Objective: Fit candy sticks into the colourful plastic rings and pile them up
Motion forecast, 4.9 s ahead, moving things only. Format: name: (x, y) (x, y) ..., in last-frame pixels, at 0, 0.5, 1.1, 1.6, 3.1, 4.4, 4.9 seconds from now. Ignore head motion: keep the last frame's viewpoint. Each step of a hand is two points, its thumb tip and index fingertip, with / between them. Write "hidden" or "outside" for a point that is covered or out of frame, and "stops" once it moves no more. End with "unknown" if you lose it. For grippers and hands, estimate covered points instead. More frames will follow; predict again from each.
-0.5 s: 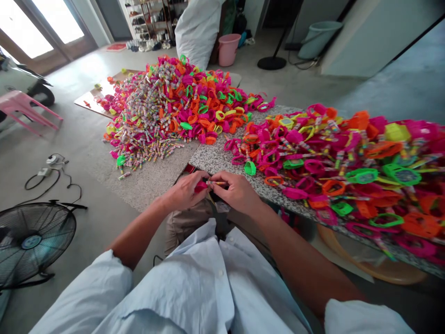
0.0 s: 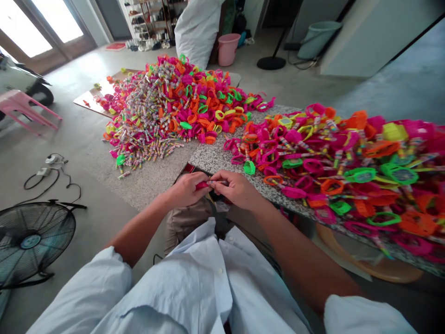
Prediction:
pink plastic ring: (202, 186) (202, 185) (258, 131) hidden hidden hidden hidden
candy stick: (211, 184) (212, 185) (274, 136) hidden hidden hidden hidden
orange plastic ring: hidden hidden hidden hidden (161, 170) (192, 169) (193, 171)
left hand: (211, 189)/(207, 187) (213, 191)/(205, 190) (188, 160)/(187, 154) (172, 152)/(173, 147) (164, 175)/(161, 176) (190, 174)/(195, 173) (191, 175)/(196, 175)
right hand: (211, 185)/(210, 186) (211, 187)/(213, 188) (267, 136)/(265, 134) (265, 120)/(264, 122) (177, 162)/(176, 160) (200, 174)/(198, 172) (203, 170)/(201, 169)

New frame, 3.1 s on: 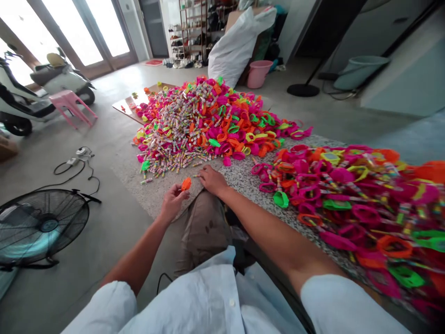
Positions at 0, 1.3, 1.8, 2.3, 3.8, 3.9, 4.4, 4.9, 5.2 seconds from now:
orange plastic ring: (186, 184) (226, 194) (226, 196) (222, 202) (229, 209) (229, 209) (232, 212) (382, 148) hidden
candy stick: hidden (238, 201) (240, 196) (237, 200) (239, 209) (240, 208) (244, 213) (398, 152) hidden
left hand: (190, 191)/(185, 190) (226, 200)/(229, 197) (225, 200)/(227, 199) (231, 207)/(230, 202) (237, 214)/(235, 209) (238, 214)/(235, 209) (244, 217)/(234, 216) (196, 166)/(195, 162) (200, 165)/(200, 165)
right hand: (201, 178)/(200, 174) (237, 203)/(233, 198) (242, 198)/(237, 195) (240, 199)/(233, 198) (241, 205)/(240, 211) (241, 205)/(241, 212) (244, 211)/(245, 217) (388, 153)/(388, 147) (315, 149)/(315, 148)

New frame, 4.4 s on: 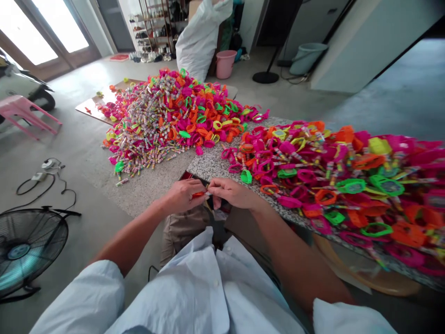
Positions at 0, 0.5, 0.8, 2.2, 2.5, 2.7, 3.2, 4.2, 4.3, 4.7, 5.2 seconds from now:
orange plastic ring: (198, 195) (308, 122) hidden hidden hidden hidden hidden hidden hidden hidden hidden
candy stick: (208, 193) (317, 124) hidden hidden hidden hidden hidden hidden hidden hidden hidden
pink plastic ring: hidden hidden hidden (163, 180) (169, 185) (177, 183) (183, 184) (187, 191) (187, 191) (190, 192) (191, 195)
candy stick: hidden hidden hidden hidden (179, 176) (183, 182) (193, 184) (197, 189) (197, 189) (198, 191) (201, 195)
left hand: (208, 197)/(202, 198) (169, 160)/(168, 157) (173, 159)/(174, 159) (162, 177)/(163, 181) (167, 182)/(172, 179) (173, 182)/(179, 180) (182, 183)/(184, 183) (194, 195)/(192, 189) (195, 195)/(192, 189) (198, 196)/(197, 190) (203, 202)/(199, 198)
right hand: (207, 191)/(210, 196) (310, 125)/(311, 121) (262, 129)/(264, 129) (178, 167)/(177, 165) (179, 180)/(178, 178) (184, 187)/(182, 185) (195, 186)/(190, 187) (197, 190)/(194, 191) (198, 190)/(194, 191) (199, 192)/(196, 194) (202, 196)/(201, 199)

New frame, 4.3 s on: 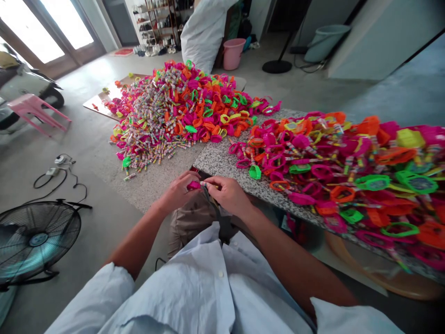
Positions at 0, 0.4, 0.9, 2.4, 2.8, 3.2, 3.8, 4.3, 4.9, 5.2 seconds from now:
pink plastic ring: (195, 186) (197, 187) (199, 190) (205, 196) (203, 194) (202, 197) (305, 105) (314, 115) stops
candy stick: (204, 184) (206, 186) (208, 190) (214, 196) (211, 193) (212, 198) (318, 113) hidden hidden hidden
green plastic ring: (191, 129) (191, 129) (191, 129) (191, 129) (191, 129) (191, 129) (191, 129) (191, 129) (148, 156) (150, 174)
left hand: (202, 189)/(200, 183) (205, 191)/(205, 185) (211, 197)/(206, 193) (214, 201)/(208, 198) (212, 198)/(209, 193) (211, 201)/(207, 198) (170, 159)/(168, 153) (187, 135)/(191, 126) (151, 155)/(154, 161) (153, 179)/(158, 182)
right hand: (205, 185)/(201, 186) (207, 187)/(204, 189) (210, 191)/(208, 194) (214, 198)/(216, 203) (214, 196)/(208, 198) (213, 201)/(213, 206) (311, 117)/(313, 116) unknown

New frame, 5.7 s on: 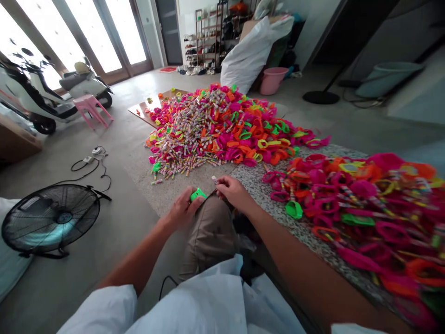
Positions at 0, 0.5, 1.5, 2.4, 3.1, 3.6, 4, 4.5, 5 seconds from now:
green plastic ring: (198, 195) (229, 207) (233, 208) (234, 213) (236, 219) (385, 152) (356, 158) stops
candy stick: (216, 181) (239, 205) (246, 208) (248, 214) (251, 220) (414, 161) (377, 160) hidden hidden
left hand: (202, 198)/(196, 201) (238, 213)/(224, 210) (242, 213)/(233, 204) (246, 218)/(231, 211) (250, 225)/(236, 219) (197, 169)/(196, 163) (203, 158)/(204, 150) (183, 165)/(183, 166) (200, 158)/(198, 158)
right hand: (215, 186)/(213, 186) (244, 208)/(233, 202) (251, 210)/(240, 207) (250, 215)/(242, 215) (255, 222)/(246, 223) (410, 164)/(404, 162) (363, 155)/(358, 159) (215, 171)/(213, 168) (212, 182)/(210, 178)

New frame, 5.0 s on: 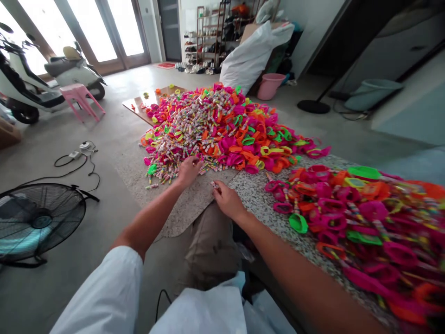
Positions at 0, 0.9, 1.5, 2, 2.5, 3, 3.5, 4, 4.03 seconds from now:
pink plastic ring: (195, 162) (238, 207) (249, 212) (253, 223) (254, 223) (255, 229) (252, 230) (253, 233) (252, 234)
candy stick: (214, 186) (252, 206) (270, 217) (271, 226) (270, 225) (270, 231) (266, 233) stops
left hand: (201, 163)/(199, 162) (233, 216)/(237, 212) (254, 220)/(247, 217) (257, 228)/(246, 224) (257, 230)/(251, 220) (259, 235)/(253, 228) (259, 236)/(251, 230) stops
right hand: (213, 190)/(211, 185) (249, 210)/(241, 206) (267, 226)/(265, 210) (270, 231)/(260, 220) (272, 232)/(262, 222) (271, 235)/(265, 236) (265, 235)/(264, 239) stops

